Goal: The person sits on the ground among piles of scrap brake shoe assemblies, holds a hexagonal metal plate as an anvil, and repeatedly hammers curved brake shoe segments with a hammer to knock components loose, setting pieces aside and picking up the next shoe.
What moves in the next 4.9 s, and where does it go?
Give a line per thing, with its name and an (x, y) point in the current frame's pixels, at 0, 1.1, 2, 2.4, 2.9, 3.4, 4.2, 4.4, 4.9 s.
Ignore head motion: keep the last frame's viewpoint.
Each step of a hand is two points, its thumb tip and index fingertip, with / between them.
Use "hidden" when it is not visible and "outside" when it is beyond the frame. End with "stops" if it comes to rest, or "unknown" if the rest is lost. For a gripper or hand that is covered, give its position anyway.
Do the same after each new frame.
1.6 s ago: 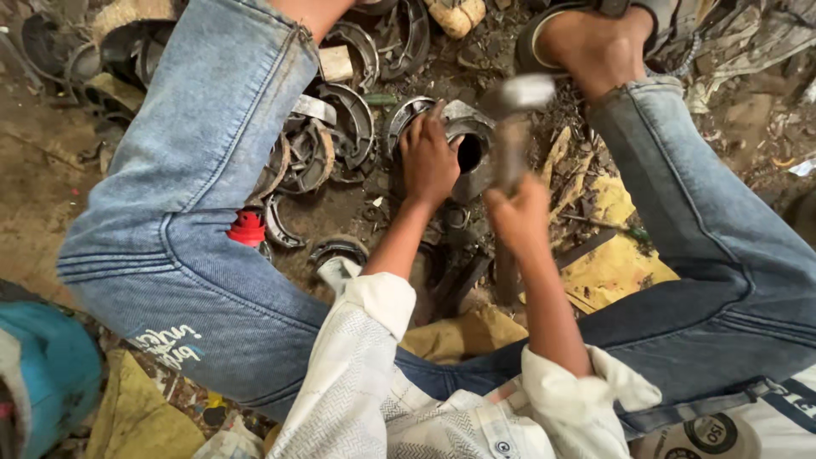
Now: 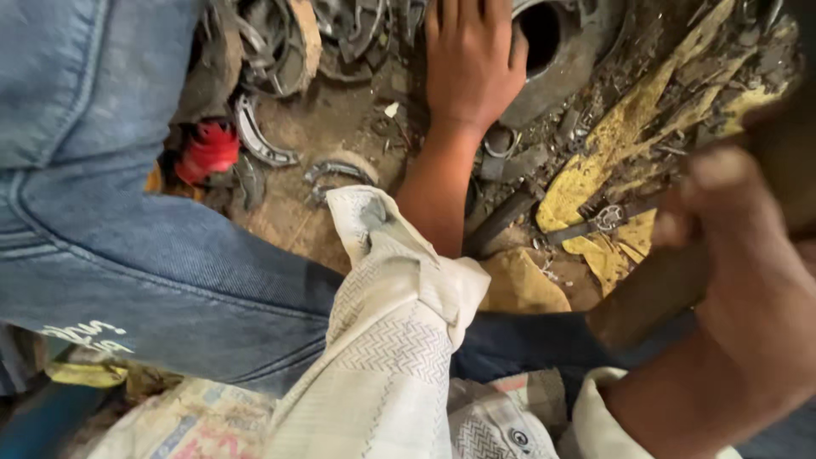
wooden-handled ball-peen hammer: (746, 198) (738, 128) (679, 89) outside (757, 65) (719, 76) (631, 109) (747, 93) (715, 99)
curved metal brake shoe: (548, 4) outside outside outside outside outside outside outside outside
left hand: (515, 24)/outside (504, 15)/outside (498, 17)/outside (502, 11)/outside (498, 5)/outside (501, 12)/outside (501, 11)/outside stops
right hand: (690, 186)/(679, 178) (706, 160)/(773, 117) (629, 90)/(686, 22) (766, 116)/(772, 83) (714, 103)/(740, 64) (676, 92)/(710, 43) (614, 120)/(654, 85) (687, 149)/(711, 121) (659, 133)/(687, 107)

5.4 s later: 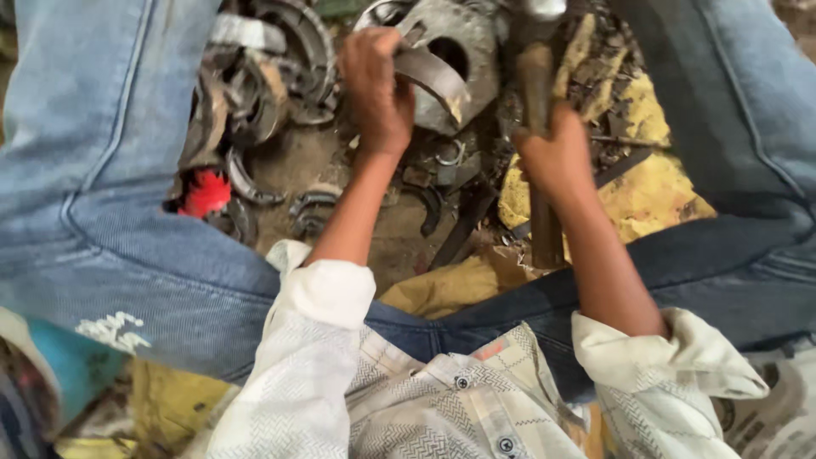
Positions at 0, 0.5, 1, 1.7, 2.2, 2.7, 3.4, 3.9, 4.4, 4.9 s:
wooden-handled ball-peen hammer: (538, 115) (511, 126) (517, 124) (532, 104) outside (602, 102) (498, 181) (483, 200) (478, 205) (504, 177)
curved metal brake shoe: (431, 74) (423, 43) (431, 43) (414, 82) (423, 74) hidden hidden hidden hidden hidden
curved metal brake shoe: hidden hidden hidden hidden hidden hidden hidden hidden outside (401, 75)
left hand: (398, 69)/(399, 38) (434, 74)/(383, 27) (434, 67)/(402, 30) (431, 114)/(378, 56) (372, 29)/outside (186, 69)/(217, 66) (456, 7)/outside unknown
right hand: (518, 133)/(536, 124) (494, 139)/(514, 129) (499, 137)/(519, 128) (505, 116)/(517, 98) outside/(798, 114) (556, 142)/(576, 122) (482, 191)/(500, 182) (463, 216)/(492, 200) (455, 217)/(491, 202) (474, 191)/(510, 184)

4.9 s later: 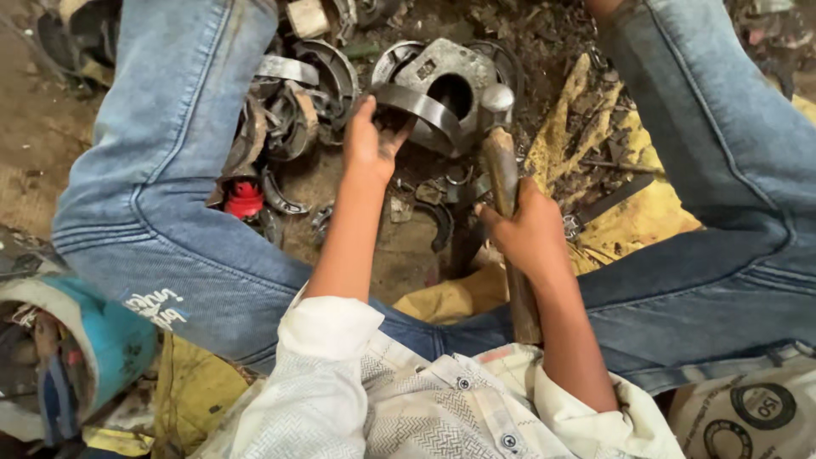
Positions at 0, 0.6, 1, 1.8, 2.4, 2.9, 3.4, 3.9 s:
wooden-handled ball-peen hammer: (509, 198) (510, 198) (521, 198) (545, 123) (530, 141) (534, 142) (536, 136) (527, 146)
curved metal brake shoe: (418, 107) (420, 95) (437, 79) (471, 82) stops
left hand: (370, 99)/(380, 91) (379, 96)/(371, 97) (410, 79)/(392, 68) (453, 84)/(425, 50) (459, 83)/(429, 52) (458, 79)/(434, 52) (454, 83)/(426, 56) (455, 84)/(416, 51)
right hand: (481, 210)/(515, 205) (484, 210)/(519, 207) (499, 203)/(513, 200) (528, 147)/(533, 116) (507, 157)/(527, 141) (512, 149)/(531, 130) (514, 150)/(537, 151) (500, 148)/(535, 141)

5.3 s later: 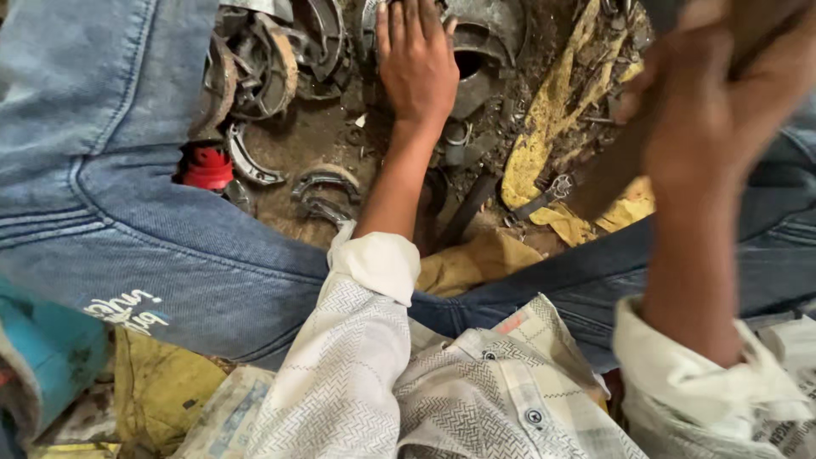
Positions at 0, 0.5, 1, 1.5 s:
wooden-handled ball-peen hammer: (695, 83) (677, 89) (641, 107) (589, 96)
right hand: (659, 41)/(648, 52) (636, 78)/(648, 72) (596, 84)/(619, 65) (560, 113)/(579, 89)

